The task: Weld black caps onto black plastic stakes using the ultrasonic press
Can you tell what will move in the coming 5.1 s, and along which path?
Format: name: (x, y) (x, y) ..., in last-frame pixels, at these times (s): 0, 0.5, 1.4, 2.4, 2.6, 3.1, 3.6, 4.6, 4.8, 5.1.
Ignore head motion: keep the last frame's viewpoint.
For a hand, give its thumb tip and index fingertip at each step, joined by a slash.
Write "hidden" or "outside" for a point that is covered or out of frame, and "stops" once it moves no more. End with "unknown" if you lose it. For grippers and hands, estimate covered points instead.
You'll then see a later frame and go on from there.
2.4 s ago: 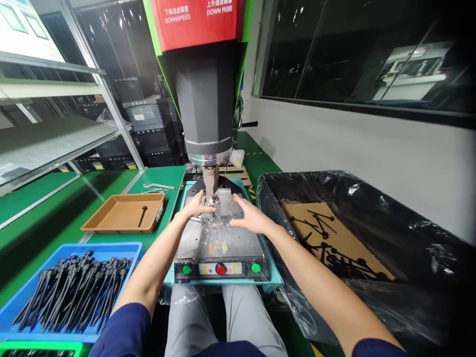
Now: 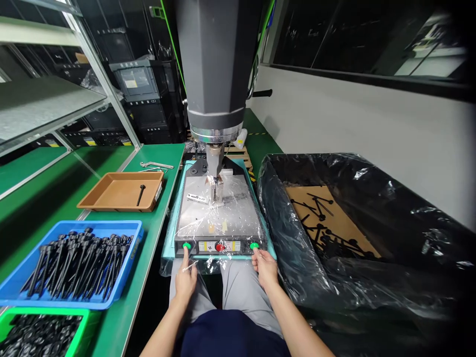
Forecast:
clear plastic film sheet: (222, 228) (219, 229) (215, 242) (218, 273) (218, 275) (211, 285) stops
black plastic stake with cap: (216, 184) (216, 184) (216, 184) (216, 184) (216, 184) (216, 184) (214, 183) (202, 236) (198, 238) (195, 238)
right hand: (253, 247)/(255, 252) (256, 247)/(257, 253) (273, 262)/(271, 262) (284, 303)/(281, 305) (270, 322)/(279, 342) (225, 188)/(224, 187) (217, 182)/(217, 180) (201, 243)/(199, 226) (194, 249)/(195, 232) (189, 248)/(193, 234)

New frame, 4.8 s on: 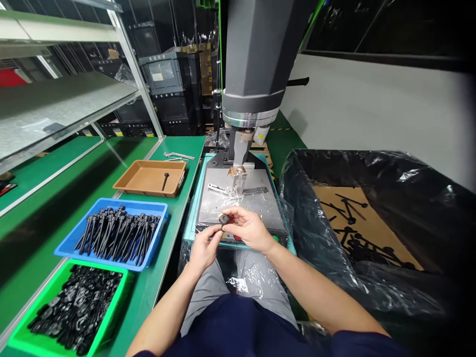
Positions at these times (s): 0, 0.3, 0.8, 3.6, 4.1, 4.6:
black plastic stake: hidden hidden hidden (348, 213) (264, 228) (229, 235)
small black cap: hidden hidden hidden (127, 258) (227, 228) (225, 232)
left hand: (222, 233)/(226, 229) (224, 235)/(226, 233) (221, 238)/(225, 240) (129, 263)/(126, 256) (227, 235)/(225, 226) (227, 241)/(226, 230)
right hand: (223, 228)/(222, 215) (217, 227)/(220, 216) (215, 229)/(213, 216) (344, 207)/(350, 212) (273, 230)/(267, 231) (236, 238)/(231, 238)

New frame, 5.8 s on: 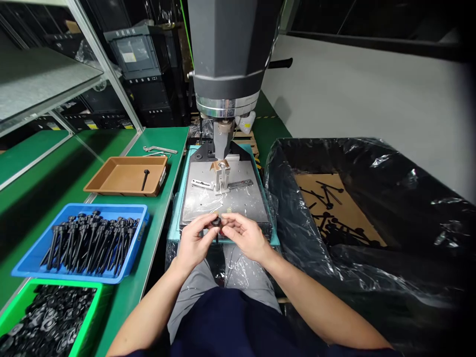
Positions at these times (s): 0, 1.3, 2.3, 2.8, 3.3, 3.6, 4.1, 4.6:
clear plastic film sheet: (227, 266) (227, 266) (227, 266) (227, 266) (227, 266) (227, 266) (227, 266) (217, 235)
black plastic stake: (218, 225) (222, 175) (248, 191) (227, 216) (223, 176) (222, 169) stops
small black cap: (217, 220) (224, 165) (263, 177) (235, 202) (226, 164) (223, 163) stops
left hand: (217, 230)/(218, 217) (209, 235)/(212, 225) (222, 239)/(225, 230) (221, 235)/(222, 227) (207, 234)/(207, 225) (204, 236)/(206, 229) (203, 234)/(207, 230) (199, 222)/(203, 220)
right hand: (221, 231)/(217, 221) (225, 167)/(224, 162) (266, 176)/(266, 173) (238, 205)/(235, 199) (229, 169)/(227, 162) (221, 168)/(219, 165) (221, 165)/(222, 167) (242, 169)/(237, 165)

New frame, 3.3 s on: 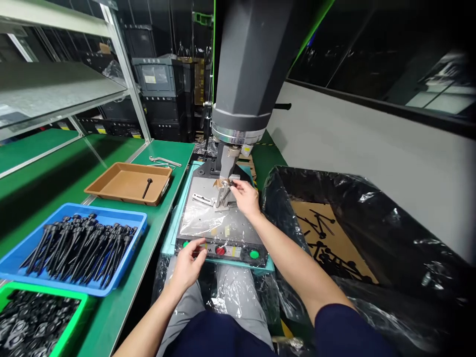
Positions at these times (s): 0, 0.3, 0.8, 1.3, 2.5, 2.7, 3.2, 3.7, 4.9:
clear plastic film sheet: (222, 273) (222, 273) (222, 273) (218, 253) (221, 220) (221, 213) stops
left hand: (205, 250)/(206, 240) (202, 251)/(204, 244) (201, 249)/(204, 246) (199, 236)/(202, 234) (191, 180)/(184, 183) (187, 170)/(179, 176) (188, 177)/(181, 181) (192, 182)/(191, 180) (215, 172)/(207, 178)
right hand: (232, 187)/(231, 181) (224, 185)/(223, 182) (224, 182)/(225, 185) (243, 188)/(239, 185) (254, 183)/(256, 182) (246, 176)/(247, 175) (236, 180)/(238, 181) (241, 177)/(238, 172) (222, 188)/(219, 180)

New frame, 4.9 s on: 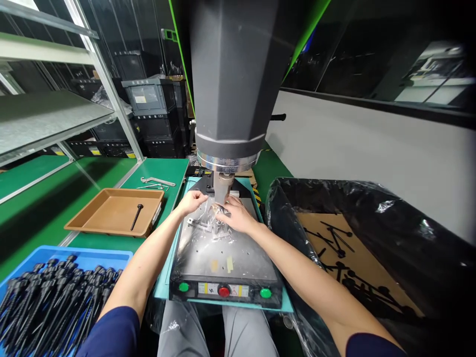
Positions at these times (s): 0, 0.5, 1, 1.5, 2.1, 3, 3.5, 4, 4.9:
clear plastic film sheet: (217, 253) (218, 253) (222, 254) (220, 254) (221, 254) (225, 263) (225, 265) (224, 246) (224, 247)
left hand: (210, 196)/(201, 203) (215, 202)/(217, 195) (224, 212)/(226, 199) (224, 215)/(223, 205) (225, 217)/(223, 203) (197, 350)/(196, 342) (187, 334)/(186, 342) (181, 289)/(179, 296) (180, 289)/(176, 298)
right hand: (219, 215)/(215, 205) (221, 216)/(216, 203) (223, 216)/(219, 200) (221, 219)/(220, 199) (228, 224)/(229, 196) (265, 345)/outside (267, 341)/(273, 356) (269, 298)/(272, 301) (270, 297)/(273, 304)

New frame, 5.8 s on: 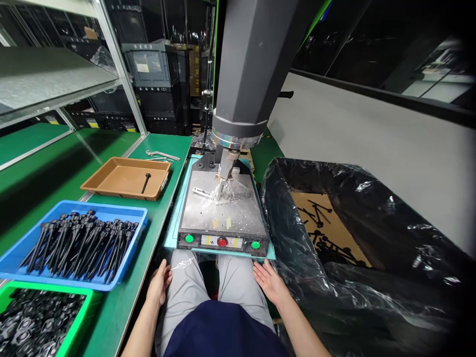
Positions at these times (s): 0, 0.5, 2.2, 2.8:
clear plastic film sheet: (222, 223) (220, 234) (221, 270) (221, 270)
black plastic stake: (223, 184) (223, 184) (225, 181) (221, 236)
small black cap: (227, 175) (227, 175) (229, 173) (232, 222)
left hand: (168, 261)/(169, 266) (163, 270)/(161, 272) (178, 324)/(175, 314) (217, 250)/(217, 244)
right hand: (262, 259)/(261, 263) (270, 263)/(274, 266) (228, 176)/(228, 175) (235, 225)/(229, 221)

